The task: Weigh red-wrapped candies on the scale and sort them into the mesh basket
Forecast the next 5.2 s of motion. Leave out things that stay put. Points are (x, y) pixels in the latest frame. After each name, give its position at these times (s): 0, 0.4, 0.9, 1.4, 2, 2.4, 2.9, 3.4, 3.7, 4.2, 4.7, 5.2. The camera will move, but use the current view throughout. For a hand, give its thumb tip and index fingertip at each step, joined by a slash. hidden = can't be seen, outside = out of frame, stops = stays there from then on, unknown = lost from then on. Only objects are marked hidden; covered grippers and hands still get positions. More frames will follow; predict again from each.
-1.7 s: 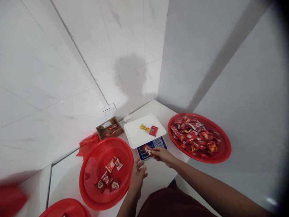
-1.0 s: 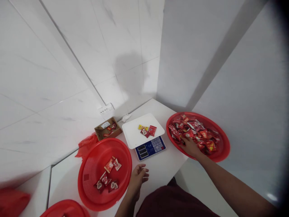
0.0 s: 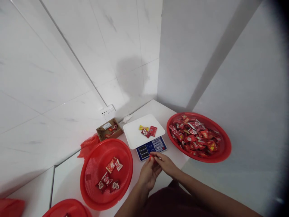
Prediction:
tiny red and gold candy: hidden hidden (152, 134) (152, 133) (149, 121) stops
orange-red wrapped candy: (151, 158) (144, 152) (137, 169) (136, 171) (144, 172) (154, 174) (153, 166) (151, 151) (149, 128) (147, 123) stops
handful of red candies: hidden hidden hidden hidden hidden hidden hidden hidden hidden hidden (191, 136) (168, 164)
left hand: (154, 155)/(156, 156) (144, 151)/(145, 149) (136, 167)/(136, 167) (134, 170)/(134, 169) (144, 171)/(146, 172) (153, 172)/(153, 176) (149, 166)/(152, 170) (146, 163)/(147, 164) (144, 169)/(144, 169) (146, 168)/(146, 168) (147, 171)/(146, 171) (152, 160)/(158, 159)
right hand: (154, 158)/(149, 154) (150, 152)/(150, 152) (152, 136)/(151, 133) (152, 134)/(151, 131) (146, 156)/(145, 158) (152, 169)/(153, 171) (152, 160)/(155, 166) (154, 149)/(155, 150) (152, 129)/(153, 130) (182, 143)/(183, 133) (190, 137)/(186, 134) (165, 158)/(162, 155)

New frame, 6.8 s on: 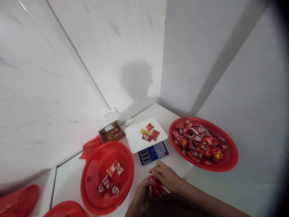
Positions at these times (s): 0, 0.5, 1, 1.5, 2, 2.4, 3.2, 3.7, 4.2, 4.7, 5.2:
red candy with white circle: hidden (151, 167) (150, 156) (151, 133) (150, 130) stops
small red patterned candy: hidden hidden hidden hidden hidden hidden (146, 176) (140, 166) (149, 176) (151, 176) (153, 134)
handful of red candies: (156, 187) (148, 182) (143, 181) (144, 182) (150, 183) (147, 182) (159, 185) (161, 181) (161, 181) (161, 178) (159, 141)
left hand: (155, 183)/(156, 178) (146, 174)/(146, 174) (142, 172)/(142, 172) (142, 174)/(142, 174) (150, 175)/(150, 174) (147, 173)/(146, 173) (148, 171)/(150, 171) (139, 168)/(138, 165) (151, 175)/(148, 176) (148, 175)/(151, 184) (144, 179)/(145, 181)
right hand: (152, 172)/(148, 175) (151, 169)/(149, 168) (152, 153)/(150, 153) (151, 136)/(152, 134) (157, 183)/(149, 173) (155, 174)/(152, 173) (153, 169)/(148, 175) (152, 170)/(152, 169) (151, 178)/(153, 181) (152, 174)/(154, 178) (152, 133)/(152, 135)

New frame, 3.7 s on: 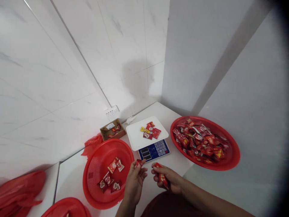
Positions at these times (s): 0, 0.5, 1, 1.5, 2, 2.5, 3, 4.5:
small red patterned candy: (140, 163) (149, 173) (151, 173) (154, 132) (151, 132) stops
handful of red candies: (162, 178) (161, 178) (161, 175) (160, 139) (162, 181) (159, 182) (158, 195) (182, 200)
small red candy with yellow print: hidden hidden hidden hidden (158, 175) (157, 181) (149, 182) (167, 185)
left hand: (140, 164)/(139, 162) (152, 172)/(149, 173) (149, 172)/(151, 180) (145, 175)/(146, 177) (153, 179)/(153, 175) (154, 176)/(153, 184) (149, 179)/(146, 189) (167, 182)/(167, 189)
right hand: (153, 167)/(153, 166) (152, 174)/(154, 178) (152, 171)/(154, 174) (153, 131)/(153, 133) (154, 180)/(149, 173) (154, 191)/(149, 185) (146, 182)/(150, 190) (168, 182)/(169, 190)

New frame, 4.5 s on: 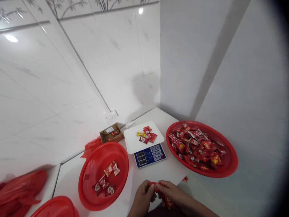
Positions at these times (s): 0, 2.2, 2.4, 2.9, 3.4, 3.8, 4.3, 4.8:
handful of red candies: (167, 201) (164, 194) (162, 193) (159, 186) (145, 163) (140, 164) (127, 171) (129, 177)
small red candy with yellow print: (154, 186) (152, 182) (149, 182) (147, 173) hidden hidden hidden hidden
red mesh basket: (55, 208) hidden (110, 189) (109, 184) (107, 179) stops
right hand: (155, 183)/(156, 191) (152, 178)/(155, 186) (149, 179)/(152, 186) (147, 171)/(149, 178) (144, 163)/(141, 162) (138, 170)/(134, 153) (148, 138)/(147, 133) (150, 134)/(148, 134)

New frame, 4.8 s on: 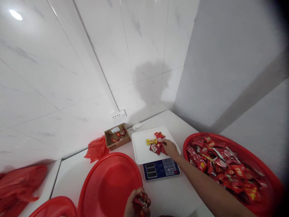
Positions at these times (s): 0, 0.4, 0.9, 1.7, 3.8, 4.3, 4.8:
yellow wrapped candy: (151, 142) (151, 142) (148, 143) (130, 193) stops
tiny red and gold candy: hidden hidden hidden (162, 135) (162, 135) (162, 135) (136, 168)
small red patterned candy: (159, 145) (158, 144) (113, 193) stops
handful of red candies: (141, 203) (142, 204) (145, 207) (146, 209) hidden hidden hidden
left hand: (140, 189)/(142, 191) (142, 191)/(143, 194) (145, 194)/(147, 197) (146, 196)/(147, 199) unknown
right hand: (164, 143)/(161, 143) (159, 145)/(157, 141) (150, 145)/(146, 140) (153, 151)/(149, 149) (160, 139)/(154, 136) (152, 144)/(148, 137) (144, 161)/(140, 153)

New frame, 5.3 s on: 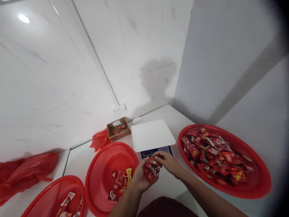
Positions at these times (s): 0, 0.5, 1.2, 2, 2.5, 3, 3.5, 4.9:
handful of red candies: (150, 170) (149, 172) (149, 172) (148, 176) hidden hidden hidden hidden
small red candy with yellow print: hidden hidden hidden (151, 153) (145, 133) stops
small crimson candy: (153, 160) (153, 136) stops
small bright red candy: hidden hidden hidden hidden (148, 171) (151, 138) stops
bunch of red candies: hidden hidden hidden hidden hidden hidden (203, 165) (160, 184)
left hand: (149, 157)/(155, 160) (144, 157)/(150, 163) (146, 156)/(150, 163) (149, 172)/(147, 165) (152, 176)/(148, 160) (147, 170)/(147, 166) (151, 174)/(152, 172) (155, 168)/(163, 174)
right hand: (154, 157)/(152, 158) (157, 143)/(156, 139) (158, 142)/(157, 141) (153, 153)/(153, 148) (150, 182)/(146, 178) (156, 141)/(156, 136) (202, 169)/(198, 158) (158, 175)/(156, 173)

